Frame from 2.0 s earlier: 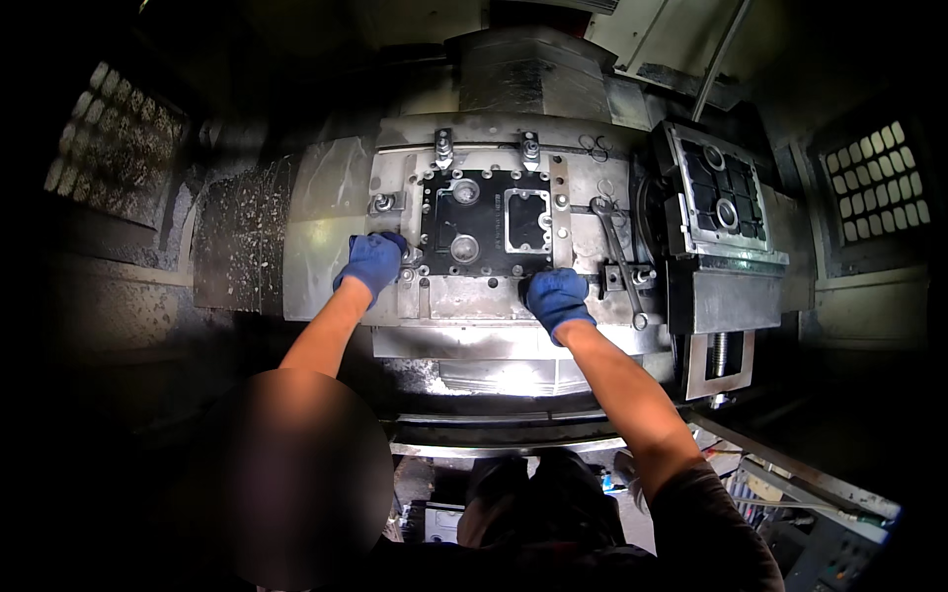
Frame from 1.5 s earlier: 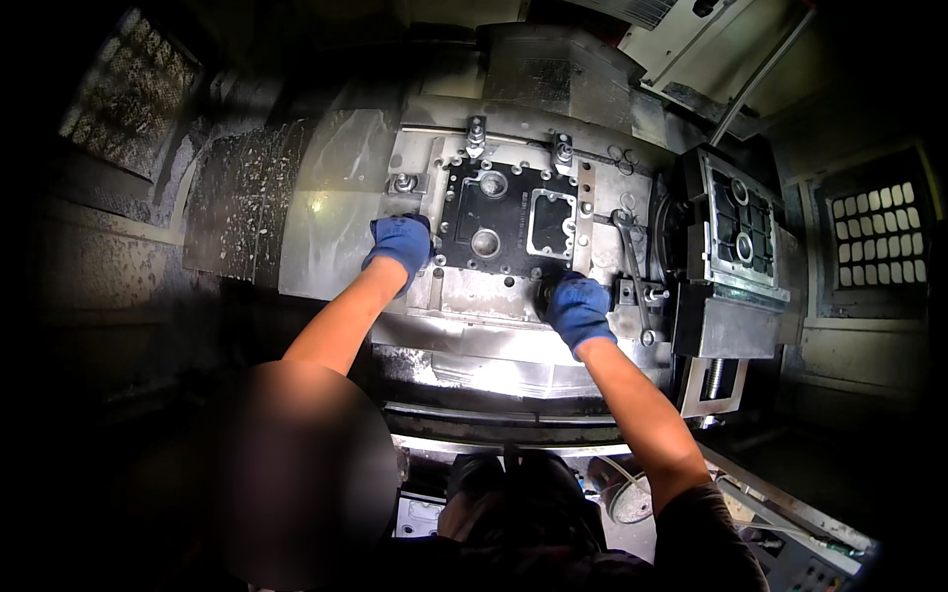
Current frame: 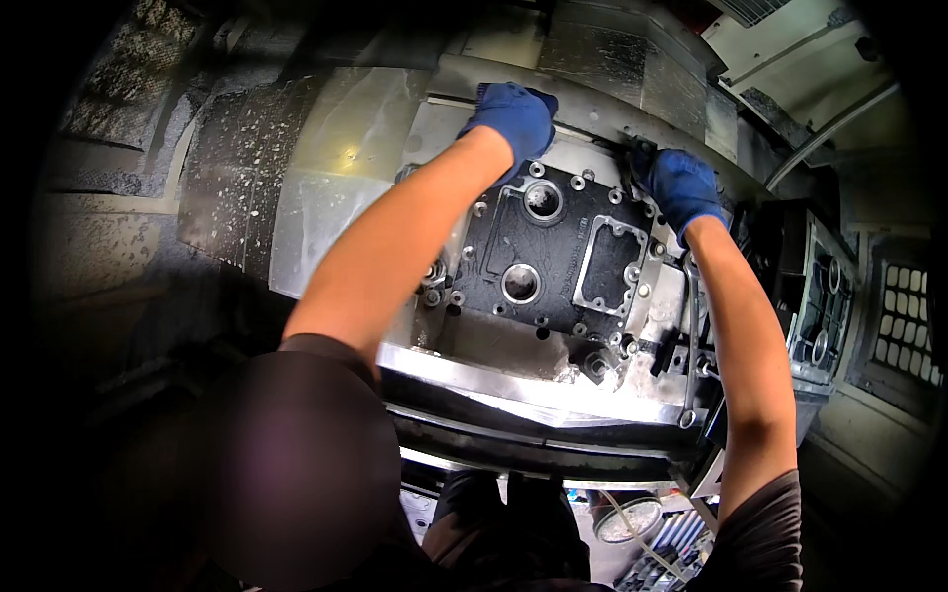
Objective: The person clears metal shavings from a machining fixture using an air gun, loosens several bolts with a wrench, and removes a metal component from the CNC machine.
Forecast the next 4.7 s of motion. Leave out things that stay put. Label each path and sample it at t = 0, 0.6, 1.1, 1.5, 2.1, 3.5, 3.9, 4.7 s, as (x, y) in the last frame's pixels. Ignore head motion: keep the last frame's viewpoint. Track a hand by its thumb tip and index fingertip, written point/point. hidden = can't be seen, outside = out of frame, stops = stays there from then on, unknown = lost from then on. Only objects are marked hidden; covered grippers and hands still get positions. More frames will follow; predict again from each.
black cast cover plate with rectangular rim: (551, 252) (551, 252) (551, 252) (551, 252) (545, 249) (513, 587) (526, 518) (526, 479)
left hand: (551, 124)/(542, 112) (543, 125)/(519, 116) (550, 134)/(539, 114) (503, 168)/(472, 142) (474, 199)/(471, 190) (480, 492)/(486, 485) (554, 471)/(584, 449) (590, 467)/(600, 450)
right hand: (641, 154)/(665, 173) (639, 163)/(658, 166) (648, 163)/(639, 141) (660, 257)/(678, 232) (615, 257)/(626, 248) outside/(521, 590) (526, 530)/(528, 524) (516, 499)/(521, 504)

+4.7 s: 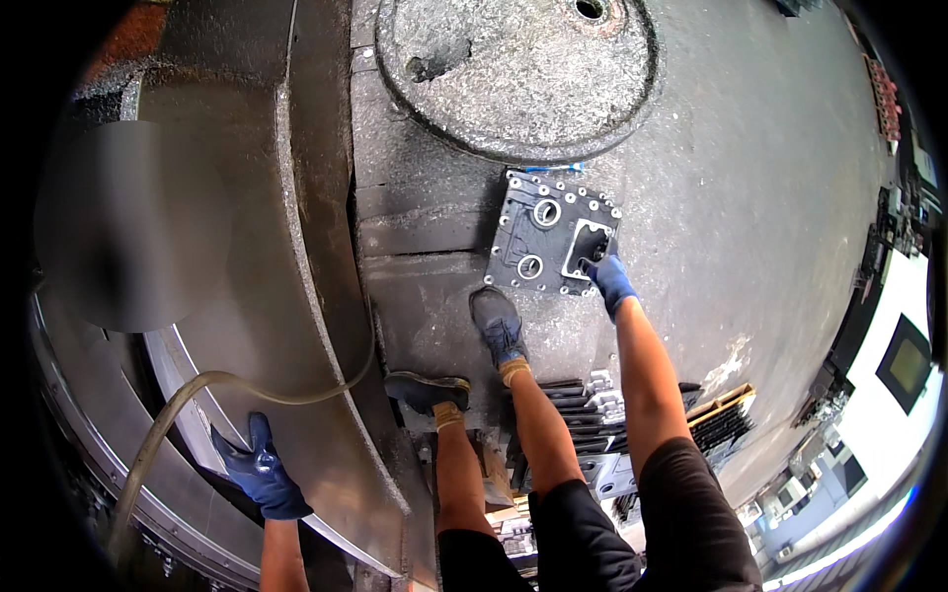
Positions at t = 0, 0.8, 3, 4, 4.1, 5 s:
black cast cover plate with rectangular rim: (554, 234) outside hidden hidden hidden hidden
black ribbed casting with silver edge: hidden hidden hidden (304, 575) (309, 553) (333, 348)
left hand: (257, 412)/(227, 401) (318, 451)/(318, 434) unknown

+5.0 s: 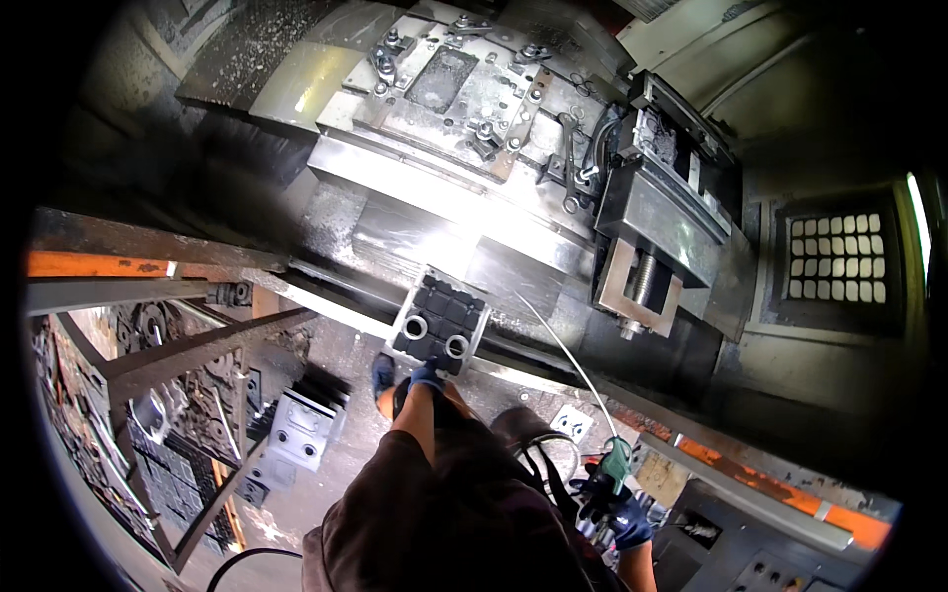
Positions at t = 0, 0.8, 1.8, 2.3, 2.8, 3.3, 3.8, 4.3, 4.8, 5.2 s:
green air gun with long nozzle: (615, 462) (469, 466) (500, 367) (472, 238) (432, 221) (417, 267) (419, 279) (409, 369) (425, 389) (451, 402)
orange-trimmed sliding machine door: (148, 266) (148, 266) (148, 266) hidden hidden (84, 115) hidden hidden hidden hidden
left hand: (431, 354)/(438, 359) (489, 416)/(483, 416) unknown
right hand: (593, 507)/(592, 471) (447, 479)/(462, 455) (484, 410)/(509, 382) (456, 300)/(472, 269) (421, 277)/(435, 246) (414, 318)/(437, 287) (412, 326)/(434, 295) (400, 406)/(425, 384) (414, 418)/(438, 398) (440, 428)/(454, 415)

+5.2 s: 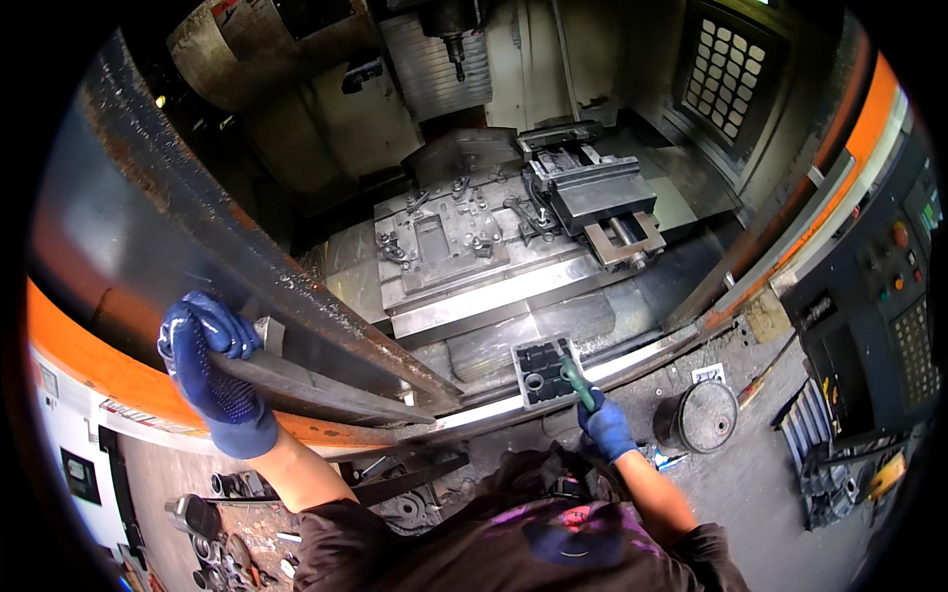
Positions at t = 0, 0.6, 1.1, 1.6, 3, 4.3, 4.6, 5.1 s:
green air gun with long nozzle: (576, 382) (589, 323) (564, 267) (546, 266) (524, 258) (530, 288) (532, 292) (540, 311)
orange-trimmed sliding machine door: (200, 340) (210, 359) (187, 375) (180, 384) (172, 409) (177, 408) (173, 402) (189, 393)
left hand: (179, 314)/(211, 346) (172, 324)/(167, 315) (154, 333)/(146, 345) (164, 354)/(162, 362) (171, 378)/(163, 371) (152, 370)/(147, 382) (159, 357)/(151, 373) (167, 352)/(165, 359)
right hand: (583, 402)/(585, 390) (599, 342)/(596, 324) (576, 287)/(572, 271) (560, 286)/(557, 270) (536, 274)/(528, 262) (544, 309)/(537, 291) (545, 311)/(539, 296) (550, 331)/(544, 315)

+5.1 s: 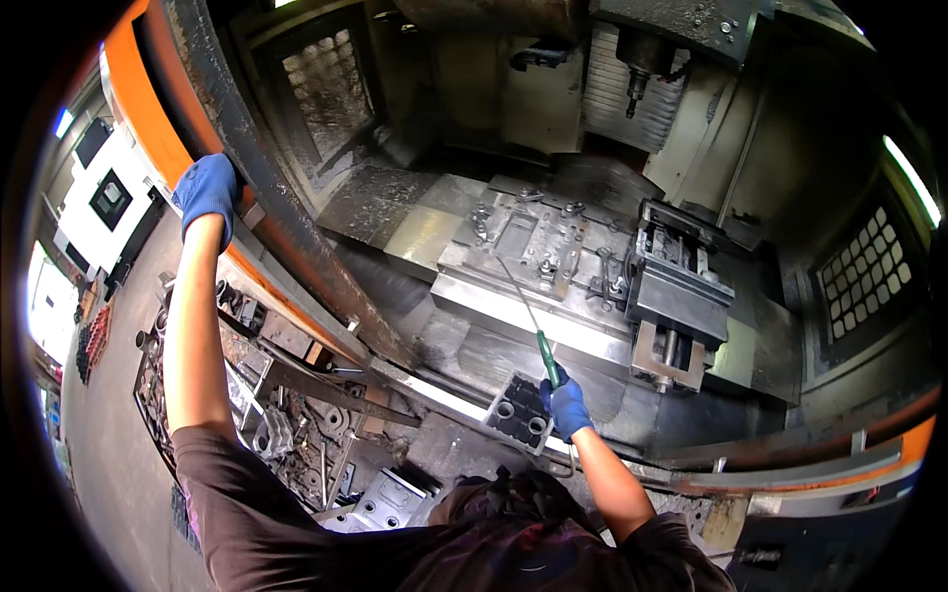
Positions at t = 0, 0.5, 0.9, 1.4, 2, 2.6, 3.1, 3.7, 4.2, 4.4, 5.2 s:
green air gun with long nozzle: (548, 358) (528, 367) (537, 382) (539, 412) (574, 444) (588, 375) (595, 323) (617, 311) (616, 300) (599, 293) (589, 278)
orange-trimmed sliding machine door: (225, 215) (234, 211) (237, 207) (234, 208) (243, 200) (239, 200) (223, 211) (218, 212) (225, 211) stops
left hand: (229, 178)/(225, 181) (238, 171)/(238, 172) (235, 159)/(236, 163) (237, 168)/(234, 173) (241, 156)/(238, 161) (237, 155)/(236, 165) (230, 170)/(220, 181) (226, 174)/(219, 185) (228, 180)/(225, 177) (229, 182)/(226, 180) (236, 181)/(230, 184)
right hand: (542, 381)/(549, 365) (525, 393)/(534, 371) (530, 409)/(541, 387) (534, 435)/(546, 415) (563, 467)/(577, 450) (576, 401)/(588, 382) (594, 356)/(596, 345) (629, 339)/(634, 341) (624, 334)/(629, 335) (608, 325)/(616, 326) (595, 308)/(605, 309)

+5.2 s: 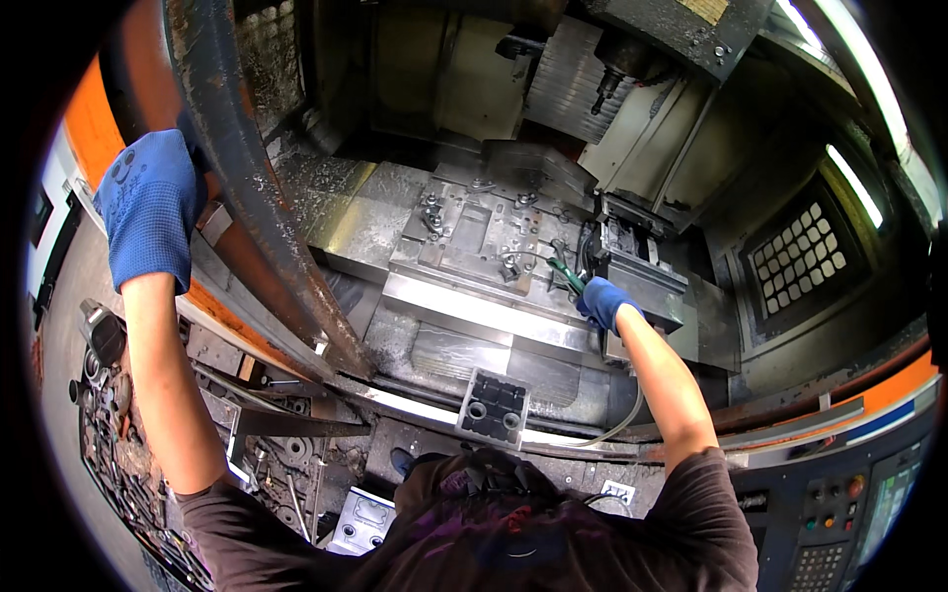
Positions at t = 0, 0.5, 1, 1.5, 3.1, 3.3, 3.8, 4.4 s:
green air gun with long nozzle: (567, 275) (565, 275) (563, 262) (565, 258) (570, 251) stops
left hand: (182, 175)/(173, 179) (178, 167)/(172, 171) (178, 162)/(170, 171) (179, 166)/(173, 170) (182, 157)/(179, 158) (185, 152)/(181, 155) (177, 162)/(173, 164) (190, 160)/(184, 157)
right hand: (577, 306)/(584, 305) (577, 302)/(580, 306) (574, 290)/(579, 298) (570, 288)/(575, 294) (582, 284)/(590, 288) (598, 288)/(601, 287) (585, 289)/(590, 288) (580, 282)/(586, 290)

